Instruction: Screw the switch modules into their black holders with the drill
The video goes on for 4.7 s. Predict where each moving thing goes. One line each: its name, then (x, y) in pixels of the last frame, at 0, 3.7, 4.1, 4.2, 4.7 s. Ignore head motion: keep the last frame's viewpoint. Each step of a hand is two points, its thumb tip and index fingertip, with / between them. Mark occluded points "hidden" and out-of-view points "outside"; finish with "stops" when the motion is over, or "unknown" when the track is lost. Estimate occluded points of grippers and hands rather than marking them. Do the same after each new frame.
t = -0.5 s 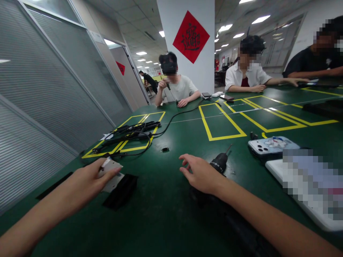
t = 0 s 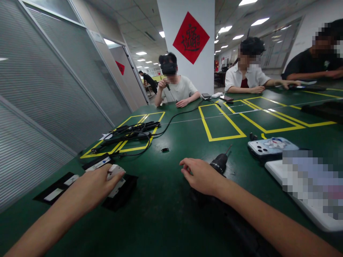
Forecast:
white switch module: (115, 180) (120, 188) (123, 187) (123, 187) (118, 191)
black holder: (122, 193) (117, 200) (127, 195) (127, 196) (123, 199)
small black bracket: (165, 150) hidden hidden hidden (120, 186)
left hand: (125, 171)/(116, 176) (117, 180)/(124, 181) (124, 177)/(130, 178) (124, 177)/(130, 178) (122, 182)/(128, 176)
right hand: (183, 170)/(179, 167) (123, 182)/(126, 181) (124, 181)/(128, 182) (123, 181)/(127, 182) (122, 185)/(128, 187)

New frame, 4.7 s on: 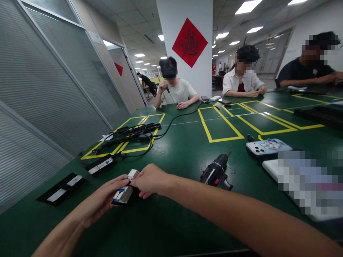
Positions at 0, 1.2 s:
white switch module: (126, 188) (147, 170)
black holder: (133, 196) (154, 171)
small black bracket: (129, 183) (149, 168)
left hand: (129, 180)/(134, 175) (150, 165)/(152, 161)

